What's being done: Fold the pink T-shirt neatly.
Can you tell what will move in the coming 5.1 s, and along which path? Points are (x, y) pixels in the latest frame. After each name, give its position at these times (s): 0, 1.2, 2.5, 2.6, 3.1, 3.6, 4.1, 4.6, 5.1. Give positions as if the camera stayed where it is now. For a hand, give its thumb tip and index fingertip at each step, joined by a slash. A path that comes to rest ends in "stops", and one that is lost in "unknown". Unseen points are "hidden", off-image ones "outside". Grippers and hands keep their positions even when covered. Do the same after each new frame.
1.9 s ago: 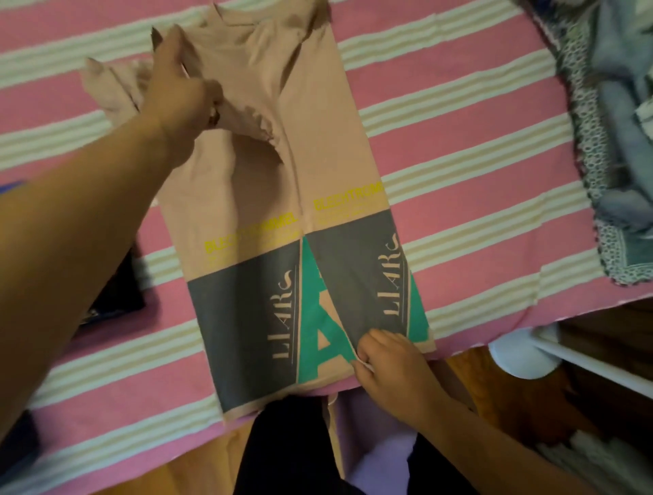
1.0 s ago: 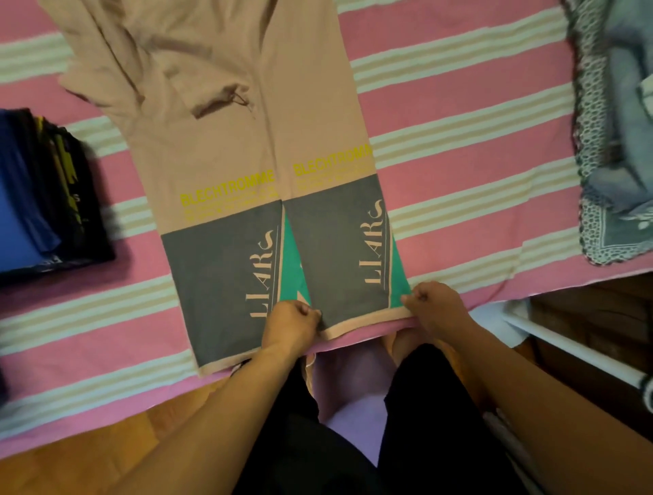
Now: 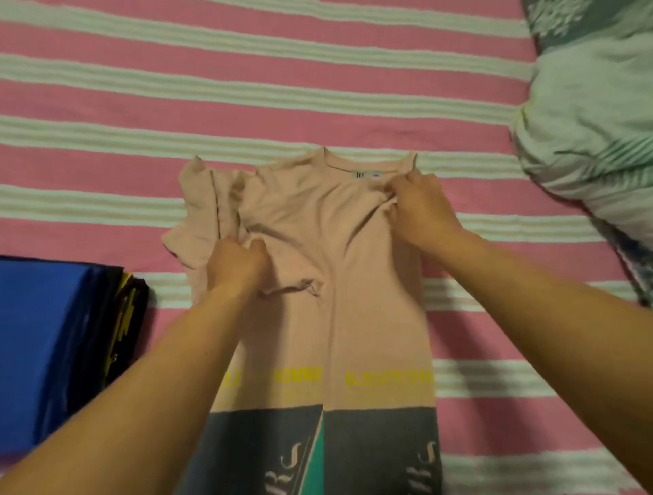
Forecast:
pink printed T-shirt: (321, 347) (313, 321) (313, 333) (316, 341) (320, 327) (331, 321) (327, 318) (310, 323) (309, 322)
left hand: (255, 238)/(244, 250) (253, 228)/(243, 220) (236, 219)/(234, 215) (234, 216)/(234, 211) (368, 182)/(371, 171) (401, 185)/(394, 184) (360, 302)/(348, 298) (357, 311)/(343, 313) (340, 305)/(329, 302)
right hand: (401, 211)/(390, 194) (372, 195)/(384, 164) (273, 300)/(277, 293) (277, 294)/(277, 293) (393, 262)/(392, 270) (414, 278)/(417, 265) (408, 251)/(399, 235) (322, 196)/(337, 202) (369, 166)/(367, 169)

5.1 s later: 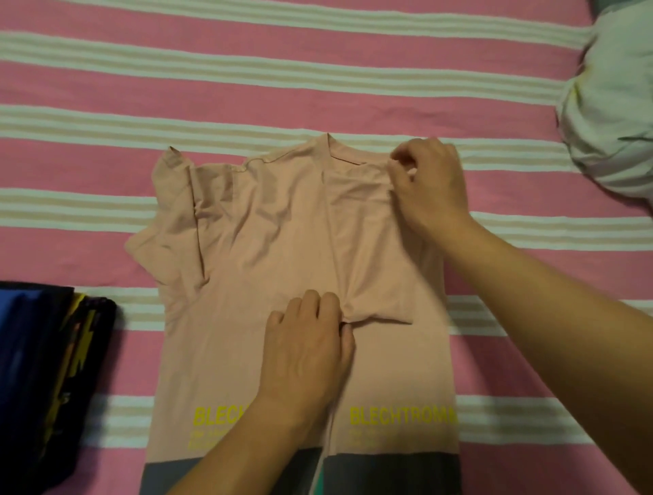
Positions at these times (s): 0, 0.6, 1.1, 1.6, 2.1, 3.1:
pink printed T-shirt: (306, 352) (309, 354) (314, 352) (316, 358) (315, 364) (328, 404)
left hand: (344, 330)/(331, 326) (346, 185)/(341, 175) (338, 160)/(330, 158) (376, 325)/(363, 313) (171, 242)/(124, 220) outside/(163, 489)
right hand: (382, 159)/(380, 162) (433, 192)/(437, 201) (414, 255)/(434, 278) (416, 283)/(430, 275) (353, 249)/(364, 209) (313, 324)/(313, 277)

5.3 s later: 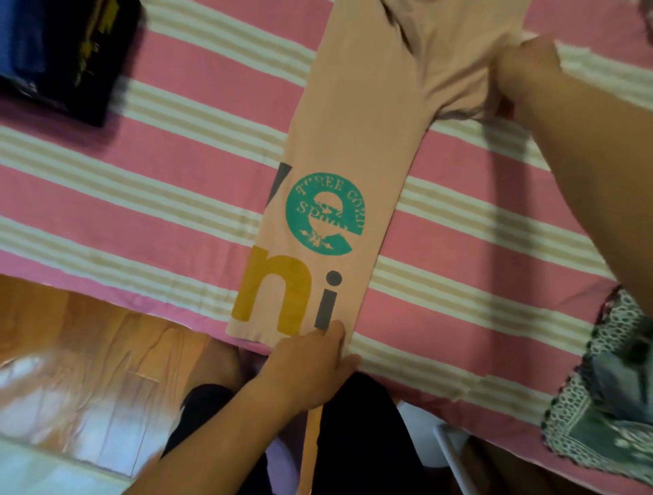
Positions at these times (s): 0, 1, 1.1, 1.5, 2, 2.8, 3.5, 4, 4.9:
pink printed T-shirt: (352, 143) (377, 102) (374, 106) (373, 106) (366, 102) (363, 114) (357, 128) (350, 142) (350, 138)
left hand: (358, 352)/(338, 343) outside outside (420, 22)/outside outside outside (294, 130)/(288, 130) (333, 80)/(308, 82) (313, 86)/(301, 81)
right hand: (504, 49)/(508, 47) (531, 53)/(526, 43) (536, 50)/(524, 45) (542, 36)/(524, 47) (365, 11)/outside outside (409, 190)/(417, 176) (339, 313)/(346, 314) (342, 324)/(341, 334)

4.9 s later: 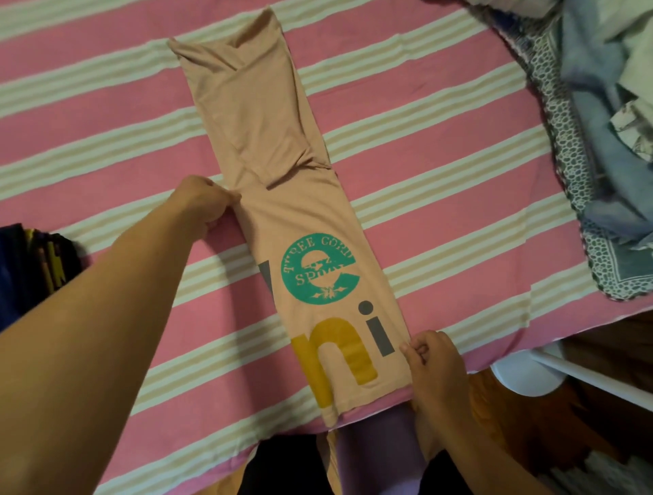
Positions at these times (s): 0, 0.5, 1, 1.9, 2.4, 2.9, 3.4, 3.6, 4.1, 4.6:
pink printed T-shirt: (296, 209) (294, 213) (295, 220) (305, 241) (293, 205) (298, 213) (311, 240) (312, 242) (313, 240) (301, 226)
left hand: (240, 195)/(229, 200) (353, 434)/(331, 410) (326, 443)/(319, 435) (322, 412)/(305, 408) (292, 316)/(279, 312) (291, 341)/(301, 355) (302, 315)/(298, 317) (291, 313)/(299, 319) (238, 239)/(231, 238) (212, 139)/(205, 131)
right hand: (404, 342)/(410, 351) (405, 352)/(417, 356) (401, 361)/(417, 369) (417, 369)/(420, 379) (377, 280)/(381, 267) (380, 287)/(382, 294) (362, 289)/(356, 253) (349, 268)/(353, 262) (352, 174)/(354, 156) (305, 107)/(295, 94)

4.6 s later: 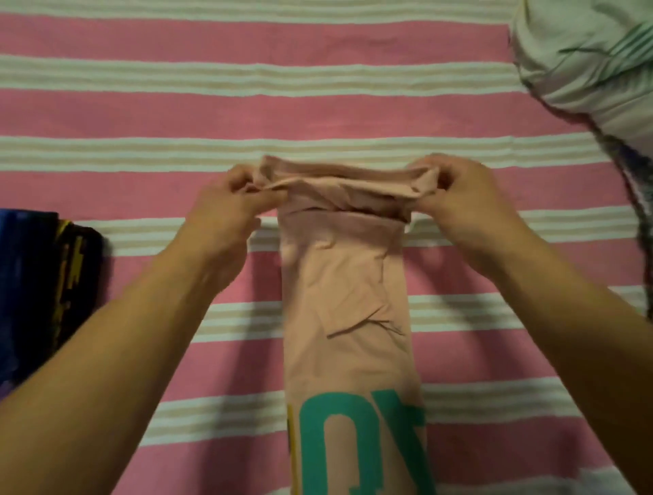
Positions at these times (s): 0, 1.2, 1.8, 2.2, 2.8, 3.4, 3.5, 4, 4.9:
pink printed T-shirt: (347, 327) (351, 361) (352, 354) (354, 350) (352, 355) (352, 413) (354, 392) (354, 358) (327, 414)
left hand: (285, 195)/(281, 187) (336, 384)/(319, 365) (344, 470)/(344, 441) (302, 464)/(300, 484) outside/(328, 459) outside (308, 467)/(314, 443) (298, 337)/(291, 323) (259, 429)/(264, 389)
right hand: (397, 195)/(393, 181) (367, 386)/(376, 365) (379, 434)/(379, 397) (421, 412)/(425, 412) outside/(377, 430) outside/(399, 492) (422, 416)/(407, 412) (415, 318)/(411, 291) (352, 427)/(338, 399)

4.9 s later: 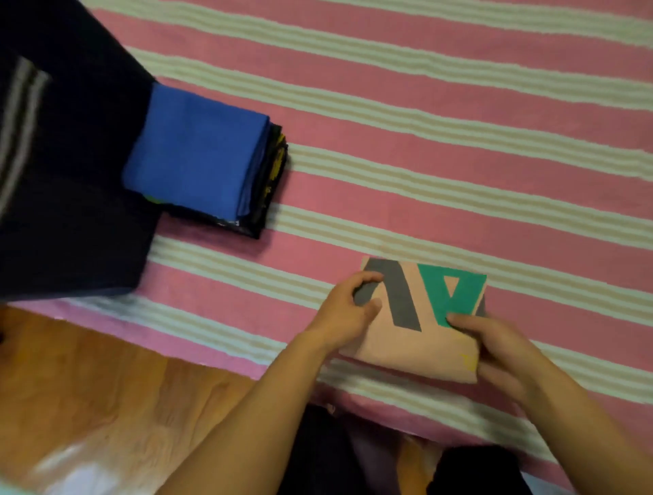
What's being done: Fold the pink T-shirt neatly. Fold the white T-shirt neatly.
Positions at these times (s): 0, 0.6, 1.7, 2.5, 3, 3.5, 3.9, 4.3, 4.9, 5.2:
pink printed T-shirt: (418, 318) (191, 276) stops
left hand: (378, 302)/(387, 278) (151, 292)/(153, 251) outside unknown
right hand: (446, 320)/(435, 304) (234, 296)/(246, 283) outside unknown

